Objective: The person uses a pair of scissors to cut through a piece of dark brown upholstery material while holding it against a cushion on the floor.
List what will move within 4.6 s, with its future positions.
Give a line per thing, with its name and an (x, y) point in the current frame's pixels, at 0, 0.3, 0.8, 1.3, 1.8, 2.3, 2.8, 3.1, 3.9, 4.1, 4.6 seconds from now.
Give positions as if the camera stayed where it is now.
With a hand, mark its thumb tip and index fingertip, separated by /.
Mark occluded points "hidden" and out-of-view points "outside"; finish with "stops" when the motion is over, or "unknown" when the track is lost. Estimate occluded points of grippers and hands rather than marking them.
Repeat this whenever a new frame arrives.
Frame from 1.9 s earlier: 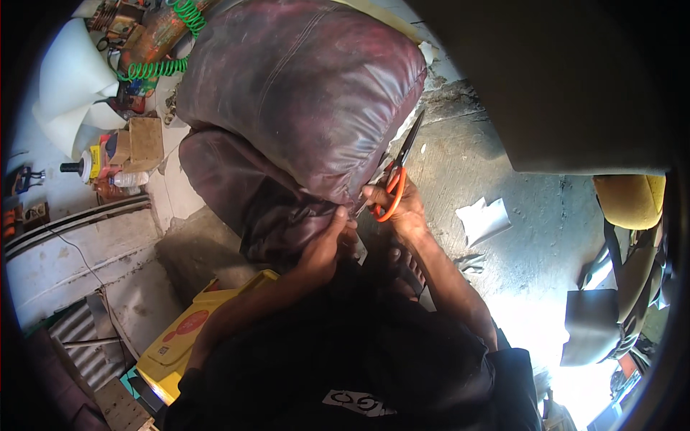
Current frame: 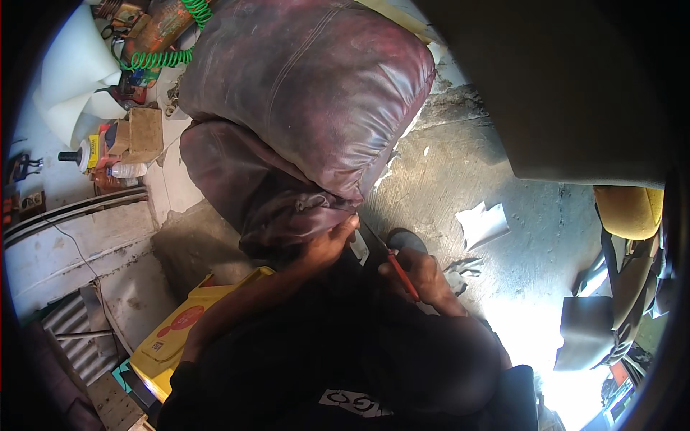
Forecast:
orange-handled scissors: (390, 256) (388, 258) (387, 259) (413, 271) (390, 141) (390, 154) (385, 246) (386, 252) (381, 250) stops
dark brown leather upholstery panel: (262, 194) (263, 192) (261, 193) (255, 190) (256, 187) (250, 186) (255, 184) stops
dark brown leather cushion: (315, 88) (315, 88) (315, 88) (315, 88) (311, 78) (305, 74) stops
left hand: (353, 219)/(353, 226) (354, 216)/(357, 227) (353, 217)/(356, 230) (336, 216)/(338, 234) (345, 193)/(342, 218) (334, 191)/(334, 216) (342, 197)/(346, 205) (344, 197)/(347, 206) (345, 200)/(346, 208) (346, 200)/(344, 208) (342, 205)/(344, 211)
right hand: (381, 272)/(397, 267) (377, 273)/(390, 268) (374, 270)/(386, 264) (392, 277)/(396, 263) (356, 141)/(372, 139) (368, 161)/(394, 168) (373, 252)/(386, 265) (376, 257)/(385, 275) (373, 251)/(384, 275) (369, 250)/(380, 273) (371, 251)/(379, 267)

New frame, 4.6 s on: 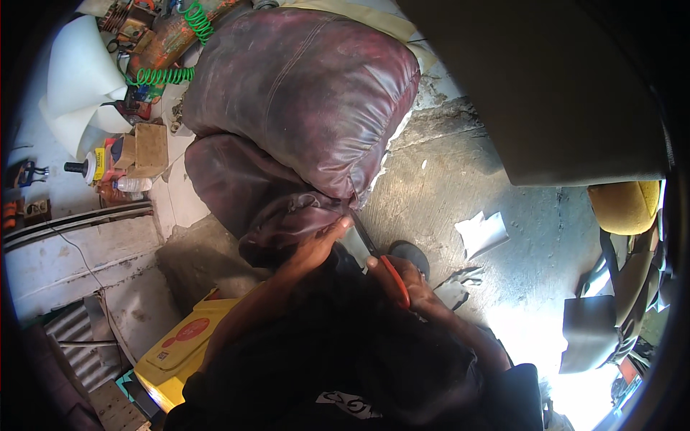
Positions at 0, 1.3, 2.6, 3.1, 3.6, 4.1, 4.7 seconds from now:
orange-handled scissors: (382, 258) (389, 118) (381, 245) (378, 239) (376, 237) (373, 236) (372, 232)
dark brown leather cushion: (307, 94) (301, 77) (300, 101) stops
left hand: (344, 219)/(346, 225) (342, 189)/(337, 212) (348, 217)/(352, 219) (352, 230)/(356, 227) (351, 228)/(352, 232) (339, 226)/(347, 228) (344, 228)/(349, 229)
right hand: (372, 263)/(381, 278) (361, 118)/(368, 125) (371, 255)/(389, 256) (373, 245)/(382, 258) (369, 243)/(379, 251) stops

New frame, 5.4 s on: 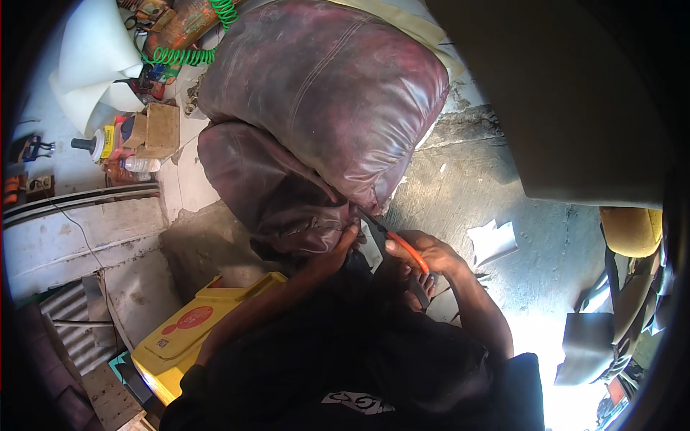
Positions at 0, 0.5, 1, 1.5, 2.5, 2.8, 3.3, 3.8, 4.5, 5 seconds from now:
orange-handled scissors: (389, 234) (410, 230) (395, 249) (393, 250) (384, 226) (382, 226) (399, 240) (428, 48) (481, 91) (454, 76)
dark brown leather upholstery panel: (273, 190) (270, 188) (272, 190) (274, 191) (275, 193) (274, 194) (274, 192) (270, 193) (210, 131) (249, 152)
dark brown leather cushion: (329, 93) (329, 93) (329, 93) (329, 93) (329, 93) (329, 93) (329, 93) (315, 93) (379, 67) (369, 74)
left hand: (354, 226)/(357, 226) (342, 226)/(344, 231) (346, 228)/(349, 227) (353, 227)/(357, 226) (355, 231)/(357, 229) (353, 232)/(357, 229) (345, 250)/(341, 233) (272, 261)/(243, 253) (170, 229)/(163, 193) (362, 244)/(370, 242)
right hand: (387, 243)/(394, 256) (404, 246)/(418, 244) (391, 263)/(399, 257) (390, 263)/(399, 259) (376, 234)/(389, 243) (376, 233)/(391, 246) (396, 263)/(405, 251) (401, 63)/(443, 45) (460, 95)/(493, 90) (439, 88)/(473, 79)

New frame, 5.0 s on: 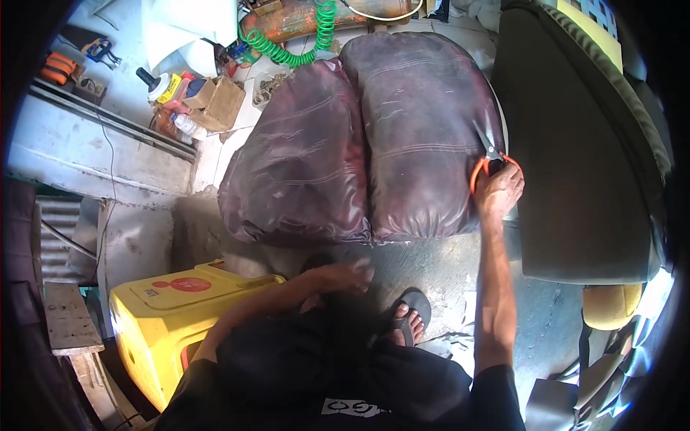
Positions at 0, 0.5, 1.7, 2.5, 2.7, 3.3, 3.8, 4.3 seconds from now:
orange-handled scissors: (493, 157) (469, 183) (371, 277) (377, 252) stops
dark brown leather upholstery panel: (302, 162) (297, 150) (310, 156) (310, 157) (310, 156) (314, 154) (312, 153) (290, 150)
left hand: (373, 276)/(377, 278) (353, 204)/(350, 214) (354, 221)/(356, 239) (349, 221)/(354, 234) (347, 223)/(350, 236) (341, 214)/(344, 228) (342, 215)/(345, 233) (342, 212)/(344, 243)
right hand: (478, 163)/(506, 164) (454, 188)/(471, 186) (360, 270)/(363, 292) (367, 249)/(369, 269) (363, 245)/(367, 263) (360, 253)/(363, 269) (409, 227)/(410, 241) (366, 252)/(366, 268)

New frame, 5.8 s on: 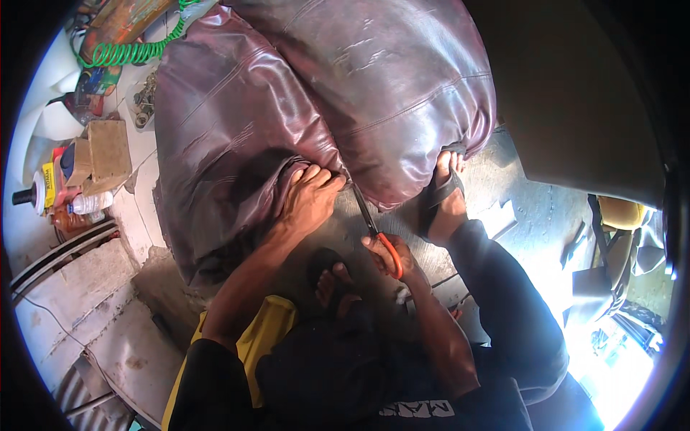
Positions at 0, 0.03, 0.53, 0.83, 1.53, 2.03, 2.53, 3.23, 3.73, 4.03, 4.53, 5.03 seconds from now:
orange-handled scissors: (376, 233) (376, 232) (375, 220) (375, 219) (371, 217) (372, 226) (373, 221) (367, 220) (363, 216) (363, 208) (356, 203) (351, 195)
dark brown leather upholstery panel: (239, 140) (240, 140) (241, 138) (242, 138) (239, 135) (238, 135) (238, 134) (237, 129) (238, 126) (236, 126) stops
left hand: (333, 193)/(343, 180) (333, 193)/(343, 180) (336, 194)/(345, 184) (339, 193)/(346, 184) (331, 194)/(340, 182) (334, 195)/(338, 183) (332, 196)/(338, 181) (320, 193)/(323, 179) (315, 194)/(319, 178) (314, 195)/(317, 177) (292, 197)/(293, 181) (291, 201)/(292, 186)
right hand: (378, 215)/(394, 217) (379, 211)/(397, 212) (382, 208)/(399, 208) (363, 233)/(370, 242) (361, 231)/(362, 235) (385, 208)/(398, 189) (379, 214)/(397, 191) (356, 228)/(361, 235) (354, 227)/(363, 242) (354, 220)/(364, 233) (348, 214)/(360, 230) (344, 209)/(354, 225)

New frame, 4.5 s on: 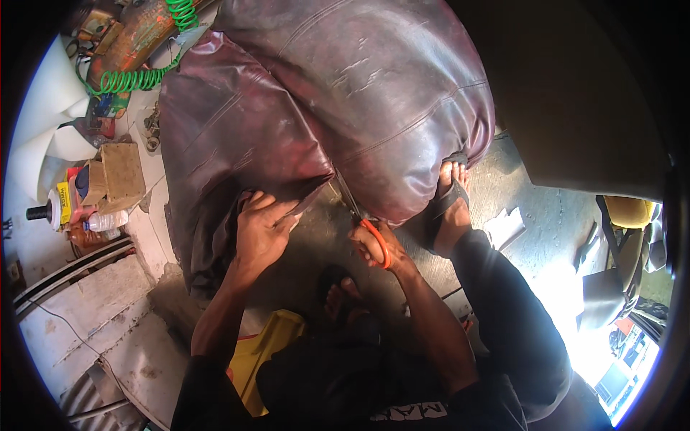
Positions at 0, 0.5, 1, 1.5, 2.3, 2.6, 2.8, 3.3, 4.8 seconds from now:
orange-handled scissors: (360, 219) (355, 211) (359, 217) (358, 215) (351, 205) (345, 201) (347, 225) (334, 191) (303, 161)
dark brown leather upholstery panel: (236, 153) (235, 151) (231, 147) (233, 145) (229, 141) (223, 138) (220, 135) (220, 141) (186, 146)
left hand: (297, 215)/(297, 200) (296, 220)/(296, 205) (266, 216)/(266, 204) (270, 219)/(271, 208) (242, 215)/(240, 201) (215, 217)/(211, 201) (207, 217)/(205, 200) (215, 227)/(213, 212) (128, 253)/(123, 245)
right hand: (352, 229)/(365, 245) (348, 224)/(359, 239) (353, 231)/(366, 245) (350, 230)/(362, 244) (342, 220)/(358, 232) (342, 216)/(356, 230) (337, 237)/(355, 252) (322, 203)/(339, 218) (297, 178)/(311, 188)

